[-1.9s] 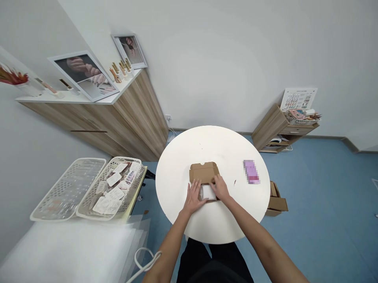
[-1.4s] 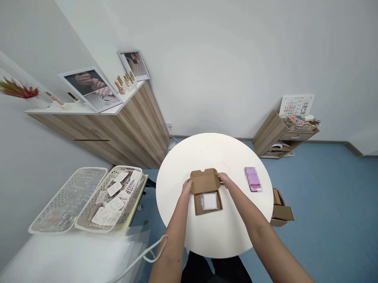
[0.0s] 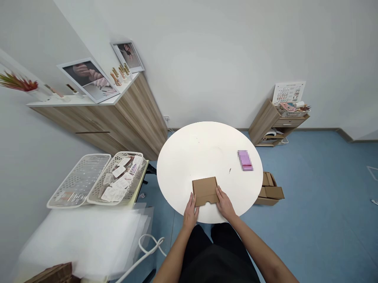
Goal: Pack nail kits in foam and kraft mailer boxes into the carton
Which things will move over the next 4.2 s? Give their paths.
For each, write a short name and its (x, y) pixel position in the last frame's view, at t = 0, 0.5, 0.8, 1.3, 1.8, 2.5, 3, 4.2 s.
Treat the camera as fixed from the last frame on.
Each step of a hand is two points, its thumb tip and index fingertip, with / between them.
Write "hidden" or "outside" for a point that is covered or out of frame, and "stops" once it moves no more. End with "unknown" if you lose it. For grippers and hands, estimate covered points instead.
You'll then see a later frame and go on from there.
kraft mailer box: (205, 191) (206, 189) (205, 185) (204, 184) (203, 185) (204, 184) (204, 185) (270, 183)
left hand: (197, 206)/(195, 193) (198, 200)/(195, 191) (193, 187)/(193, 182) (194, 179)/(194, 180) (195, 181)/(193, 180) (194, 181)/(193, 181) (194, 185)/(193, 181) (254, 180)/(247, 176)
right hand: (220, 201)/(216, 187) (219, 198)/(216, 187) (218, 184)/(215, 180) (214, 179)/(213, 180) (214, 183)/(214, 179) (214, 183)/(214, 179) (217, 184)/(214, 178) (283, 199)/(278, 185)

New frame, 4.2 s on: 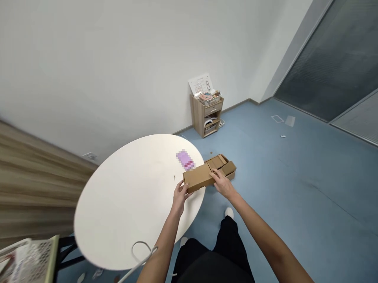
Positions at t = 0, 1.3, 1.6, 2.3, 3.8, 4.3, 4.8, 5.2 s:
kraft mailer box: (198, 178) (214, 160) (213, 161) (215, 152) hidden hidden hidden hidden
left hand: (187, 182)/(185, 180) (215, 170)/(212, 167) (215, 170)/(212, 167) (199, 182)/(195, 179) outside outside outside outside
right hand: (217, 182)/(208, 173) (216, 164)/(218, 165) (218, 167)/(218, 167) (201, 158)/(196, 156) (96, 252)/(86, 253) outside outside outside

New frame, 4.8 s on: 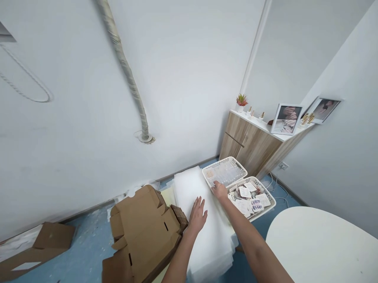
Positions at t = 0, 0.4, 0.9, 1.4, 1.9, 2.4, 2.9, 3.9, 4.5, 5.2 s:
clear plastic nail case: (214, 186) (222, 183) (295, 240) outside outside outside outside outside stops
card of purple press-on nails: hidden hidden hidden hidden hidden hidden hidden hidden (238, 214) (251, 217)
left hand: (205, 211)/(205, 200) (216, 200)/(212, 191) (290, 235)/(294, 232) outside outside outside outside (266, 241)/(265, 232) (233, 229)/(238, 219) (248, 216)/(245, 213)
right hand: (214, 188)/(213, 183) (228, 183)/(227, 181) (312, 249)/(302, 240) outside outside outside outside (299, 258)/(294, 247) (240, 211)/(237, 206) (260, 221)/(255, 220)

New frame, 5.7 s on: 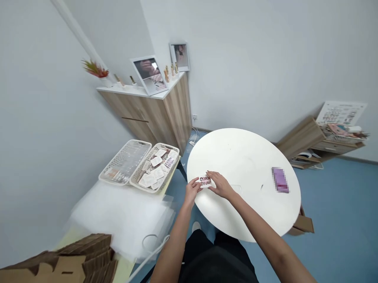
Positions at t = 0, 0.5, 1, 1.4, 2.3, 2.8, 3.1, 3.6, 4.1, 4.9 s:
clear plastic nail case: (234, 190) (234, 190) (234, 190) (227, 188) (230, 191) (231, 191) (231, 190) (235, 171) (233, 172) (229, 194)
card of purple press-on nails: (205, 182) (224, 194) (224, 189) (224, 189) (229, 191) (230, 191) (232, 183) (234, 171) (233, 172) (229, 195)
left hand: (202, 182)/(199, 178) (225, 189)/(223, 186) (219, 191)/(219, 185) (222, 200)/(225, 190) (224, 208)/(226, 197) (224, 205)/(230, 194) (225, 204)/(230, 193) (227, 184)/(229, 177) (210, 193)/(212, 188) (229, 190)/(226, 187)
right hand: (208, 186)/(205, 173) (228, 196)/(223, 186) (227, 194)/(227, 187) (229, 190)/(228, 182) (236, 193)/(230, 186) (234, 206)/(229, 195) (234, 205)/(229, 193) (240, 184)/(234, 174) (236, 179)/(234, 169) (231, 200)/(229, 188)

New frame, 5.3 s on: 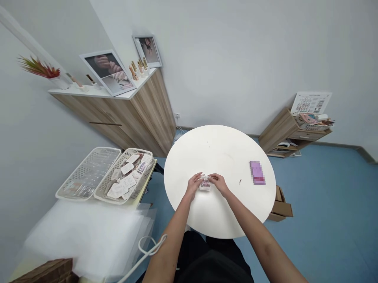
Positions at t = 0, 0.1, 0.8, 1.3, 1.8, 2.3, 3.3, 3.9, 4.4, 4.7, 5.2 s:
clear plastic nail case: (205, 183) (206, 179) (211, 168) (212, 170) (212, 170) (212, 170) (212, 170) (212, 170) (211, 168) (211, 166) (217, 169)
card of purple press-on nails: (205, 184) (206, 179) (211, 168) (212, 170) (212, 170) (212, 170) (212, 170) (212, 170) (211, 168) (211, 166) (217, 169)
white foam sheet: (92, 233) (92, 233) (92, 233) (92, 233) (87, 242) (67, 250) (199, 197) (202, 201) (200, 186) (199, 184) (206, 185)
left hand: (203, 178)/(202, 173) (202, 176)/(200, 170) (202, 183)/(203, 175) (144, 228)/(142, 218) (117, 262)/(118, 251) (109, 254)/(113, 241) (206, 203)/(199, 192) (207, 199)/(201, 186) (202, 193)/(199, 177) (201, 192)/(199, 176) (204, 189)/(205, 174)
right hand: (209, 177)/(208, 176) (209, 173)/(209, 173) (213, 163)/(211, 162) (154, 195)/(150, 193) (132, 244)/(120, 243) (132, 223)/(126, 229) (230, 203)/(221, 194) (213, 217)/(209, 202) (214, 176)/(213, 164) (211, 172)/(210, 162) (217, 175)/(217, 163)

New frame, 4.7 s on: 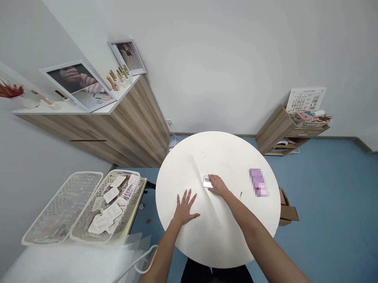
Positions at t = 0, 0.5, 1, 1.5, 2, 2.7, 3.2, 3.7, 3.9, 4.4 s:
clear plastic nail case: (208, 182) (215, 187) (201, 210) (201, 214) (201, 214) (203, 213) (203, 213) (201, 223) (200, 216) (199, 208)
card of purple press-on nails: (208, 181) (215, 187) hidden hidden hidden hidden hidden hidden hidden hidden
white foam sheet: (196, 206) (204, 206) (195, 216) (198, 213) (201, 208) (201, 203) (201, 202) (199, 210) (199, 207) (198, 201)
left hand: (199, 214)/(196, 194) (203, 210)/(202, 192) (195, 235)/(195, 221) (191, 232)/(196, 227) (192, 229)/(196, 225) (201, 224)/(206, 210) (198, 219)/(204, 205) (198, 226)/(201, 221) (196, 216)/(197, 214) (194, 207)/(193, 204)
right hand: (209, 188)/(207, 176) (216, 193)/(214, 180) (205, 216)/(200, 202) (206, 225)/(205, 215) (215, 222)/(214, 223) (213, 206)/(213, 206) (209, 216)/(202, 207) (210, 220)/(205, 219) (207, 212)/(204, 211) (205, 205)/(203, 201)

